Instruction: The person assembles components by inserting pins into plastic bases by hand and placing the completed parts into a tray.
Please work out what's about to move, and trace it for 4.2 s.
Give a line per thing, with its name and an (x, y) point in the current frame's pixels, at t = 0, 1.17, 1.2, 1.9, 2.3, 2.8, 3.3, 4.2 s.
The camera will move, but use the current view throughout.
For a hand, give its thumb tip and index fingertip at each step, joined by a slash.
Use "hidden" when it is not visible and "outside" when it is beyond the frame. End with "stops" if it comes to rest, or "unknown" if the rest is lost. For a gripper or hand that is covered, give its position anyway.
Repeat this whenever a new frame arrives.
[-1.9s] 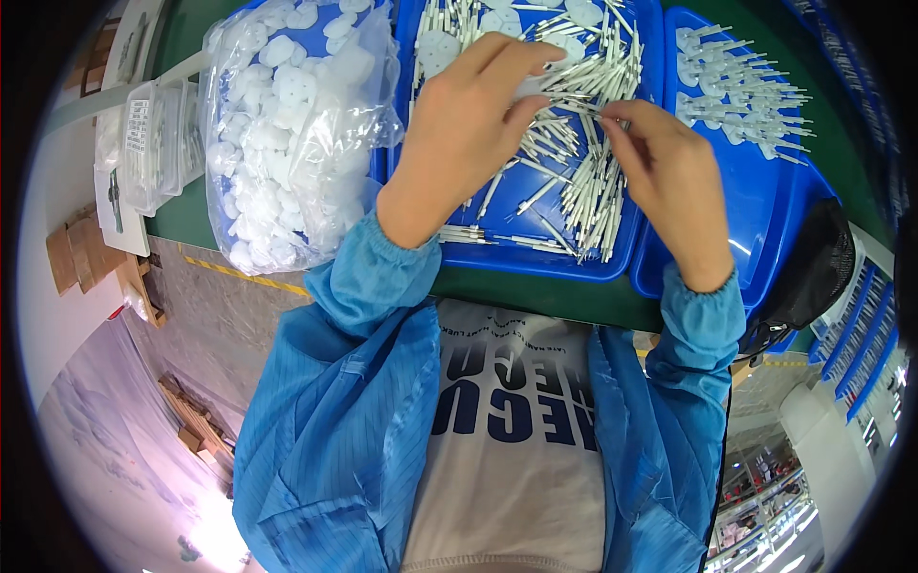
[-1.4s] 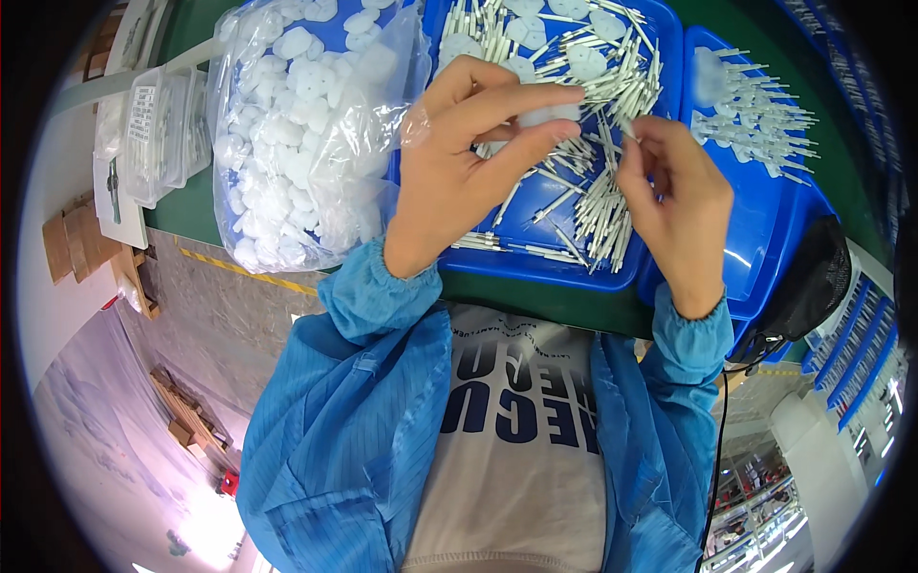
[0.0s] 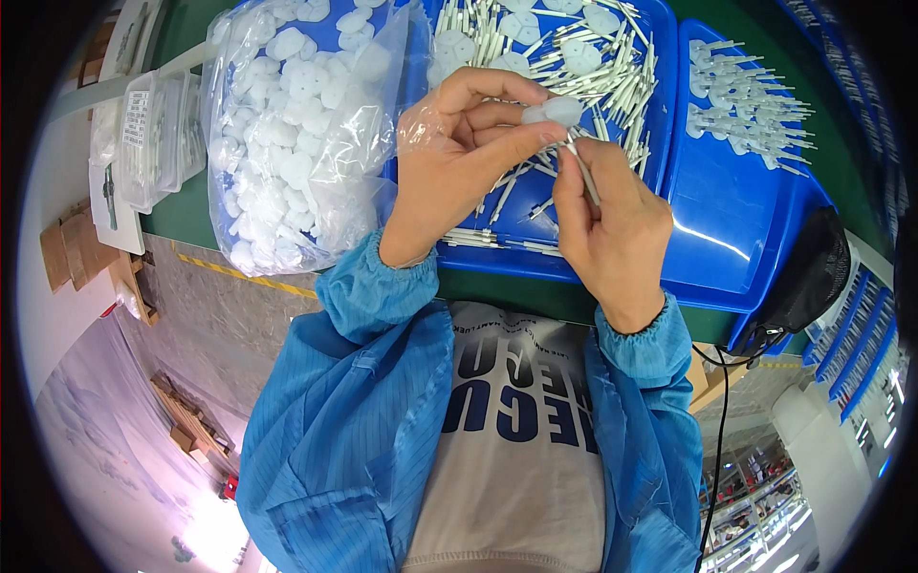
white round plastic base: (554, 112) (567, 134) (565, 136) (572, 167) (577, 156) (545, 137) (546, 101) (562, 111)
white metal-tipped pin: (585, 173) (588, 154) (587, 155) hidden hidden (557, 192) (555, 143) (555, 159)
white metal-tipped pin: hidden hidden hidden hidden hidden hidden (601, 178) (582, 149)
left hand: (542, 133)/(535, 95) (554, 155)/(558, 113) (553, 156)/(558, 115) (575, 192)/(579, 134) (563, 184)/(571, 178) (549, 163)/(540, 114) (523, 103)/(531, 70) (532, 124)/(540, 87)
right hand: (562, 163)/(573, 156) (574, 173)/(567, 171) (571, 176)/(564, 175) (572, 194)/(578, 169) (581, 182)/(575, 178) (597, 146)/(603, 134) (608, 188)/(616, 177) (585, 165)/(603, 139)

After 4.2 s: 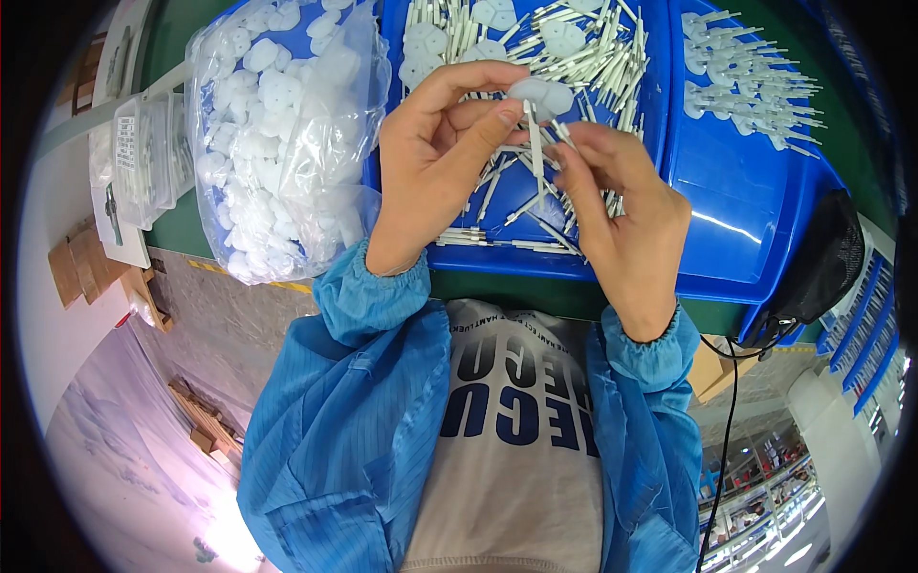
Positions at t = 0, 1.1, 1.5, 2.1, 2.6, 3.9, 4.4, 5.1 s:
white round plastic base: (541, 97) (546, 105) (537, 113) (544, 127) (550, 149) (515, 93) (526, 96) (542, 112)
white metal-tipped pin: (536, 150) (531, 154) (545, 170) (520, 196) hidden (506, 154) (519, 157) (545, 161)
white metal-tipped pin: (565, 138) (564, 133) (563, 130) (565, 144) hidden (524, 146) (520, 145) (556, 165)
white metal-tipped pin: hidden hidden hidden hidden hidden (599, 157) (567, 129) (570, 125)
left hand: (509, 114)/(515, 73) (516, 124)/(526, 84) (529, 139)/(523, 99) (534, 141)/(535, 114) (551, 168)/(560, 133) (495, 110)/(492, 77) (494, 111)/(501, 77) (529, 146)/(527, 98)
right hand: (570, 154)/(588, 125) (564, 151)/(562, 154) (556, 146)/(551, 137) (560, 157)/(556, 143) (568, 173)/(571, 154) (579, 154)/(603, 140) (564, 145)/(553, 139) (571, 139)/(566, 141)

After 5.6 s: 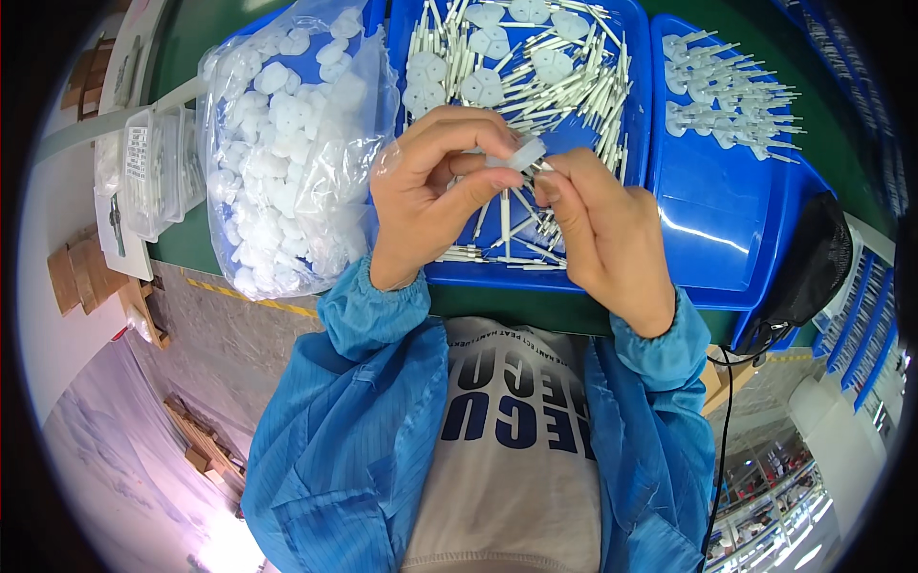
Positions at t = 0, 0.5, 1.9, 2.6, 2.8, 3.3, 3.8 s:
white round plastic base: (522, 155) (542, 175) (691, 148) stops
white round plastic base: (482, 87) (482, 87) (495, 99) (518, 134) (530, 130) (499, 109) (511, 120)
white metal-tipped pin: (546, 168) hidden (720, 157) stops
white metal-tipped pin: hidden hidden hidden (559, 136) (619, 147) (606, 187) (545, 149)
left hand: (510, 173)/(504, 140) (550, 206)/(543, 143) (511, 133)/(503, 75) (508, 147)/(524, 117) (532, 162)/(547, 124) (487, 122)/(496, 89) (499, 135)/(496, 104)
right hand: (533, 189)/(545, 174) (548, 197)/(558, 183) (710, 172)/(727, 164) (572, 149)/(577, 141) (591, 156)/(608, 142) (565, 180)/(579, 160) (542, 170)/(554, 145)

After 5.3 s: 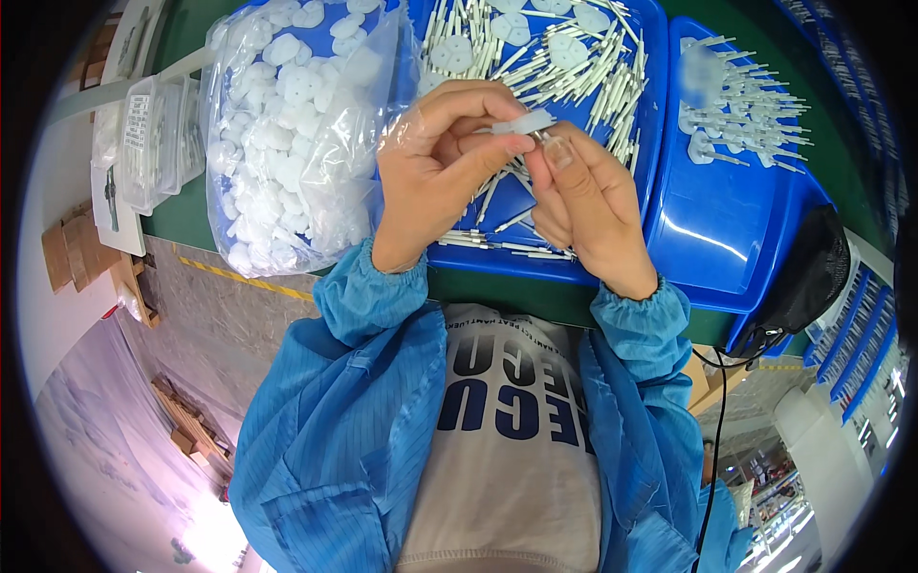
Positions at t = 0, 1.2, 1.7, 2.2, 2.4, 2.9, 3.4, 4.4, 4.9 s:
white round plastic base: (524, 125) (539, 153) (538, 165) (531, 172) (535, 175) (540, 165) (541, 178) (525, 98) (528, 104)
white metal-tipped pin: (546, 142) hidden hidden hidden hidden hidden (563, 215) (508, 142) (524, 153)
white metal-tipped pin: hidden hidden hidden hidden hidden hidden hidden (559, 169) (562, 131)
left hand: (516, 146)/(511, 110) (546, 187)/(543, 161) (537, 195)/(545, 195) (524, 194)/(534, 192) (524, 209)/(535, 201) (537, 192)/(534, 212) (545, 210)/(534, 176) (489, 95)/(504, 81) (495, 106)/(505, 91)
right hand: (544, 159)/(527, 174) (560, 182)/(557, 159) (550, 162)/(537, 182) (536, 178)/(524, 195) (544, 176)/(525, 202) (547, 167)/(525, 190) (552, 153)/(553, 184) (569, 184)/(568, 166) (557, 148)/(563, 143)

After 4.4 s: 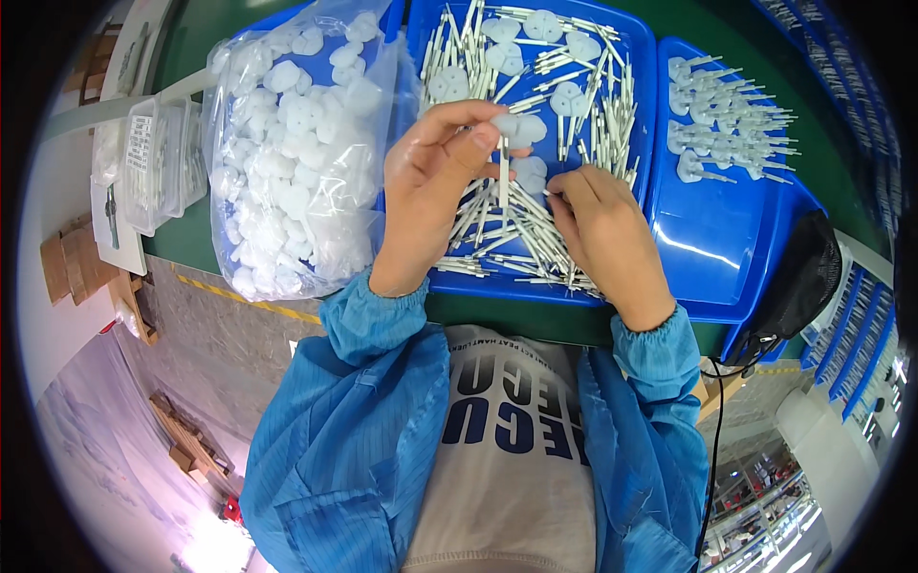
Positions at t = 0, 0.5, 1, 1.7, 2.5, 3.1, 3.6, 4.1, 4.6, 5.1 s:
white round plastic base: (519, 129) (522, 135) (543, 164) (551, 206) (547, 211) (532, 174) (523, 141) (503, 132) (492, 141) (507, 158)
white metal-tipped pin: (503, 172) (519, 183) (548, 196) (524, 264) hidden hidden hidden (495, 193) (497, 201) (503, 220)
white metal-tipped pin: (552, 193) (555, 160) (566, 175) (566, 225) (558, 219) (551, 214) (539, 189) (529, 168) (518, 184) (529, 205)
left hand: (485, 128)/(499, 111) (491, 138)/(500, 121) (539, 198)/(535, 155) (548, 237)/(542, 198) (539, 227)/(542, 218) (529, 197)/(518, 167) (520, 155)/(512, 138) (503, 150)/(494, 127) (486, 159)/(458, 112) (501, 176)/(493, 144)
right hand: (563, 208)/(562, 191) (550, 176)/(556, 171) (558, 191)/(561, 186) (553, 232)/(556, 215) (556, 231)/(552, 227) outside (777, 461)/(697, 467) (708, 534)/(636, 503) (608, 229)/(615, 229) (584, 169)/(600, 163)

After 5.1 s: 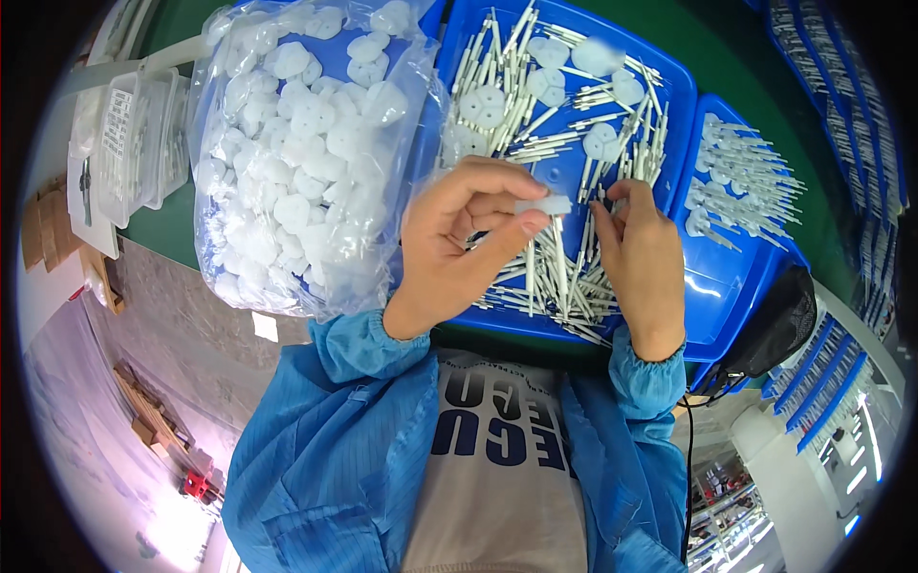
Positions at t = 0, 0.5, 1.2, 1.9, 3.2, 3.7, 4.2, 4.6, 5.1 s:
white round plastic base: (544, 205) (519, 168) (521, 175) (535, 178) (557, 213) (575, 239) (573, 239) (583, 282) (675, 294)
white metal-tipped pin: (531, 269) (504, 250) (512, 251) (508, 243) (529, 276) hidden hidden hidden (684, 328)
white metal-tipped pin: (559, 258) (531, 233) (537, 231) (529, 232) (561, 266) hidden hidden hidden (694, 324)
white metal-tipped pin: hidden hidden hidden (582, 241) (577, 228) hidden hidden hidden (702, 321)
left hand: (533, 222)/(532, 188) (486, 180)/(493, 145) (504, 186)/(500, 154) (512, 189)/(520, 156) (543, 231)/(544, 197) (570, 261)/(582, 222) (559, 261)/(578, 260) (550, 300)/(570, 305) (627, 294)/(634, 257)
right hand: (601, 208)/(617, 205) (615, 458)/(590, 443) (638, 240)/(644, 228) (561, 246)/(590, 213) (569, 243)/(569, 235) (561, 261)/(577, 239) (571, 266)/(576, 244) (586, 289)/(578, 295) (651, 296)/(688, 268)

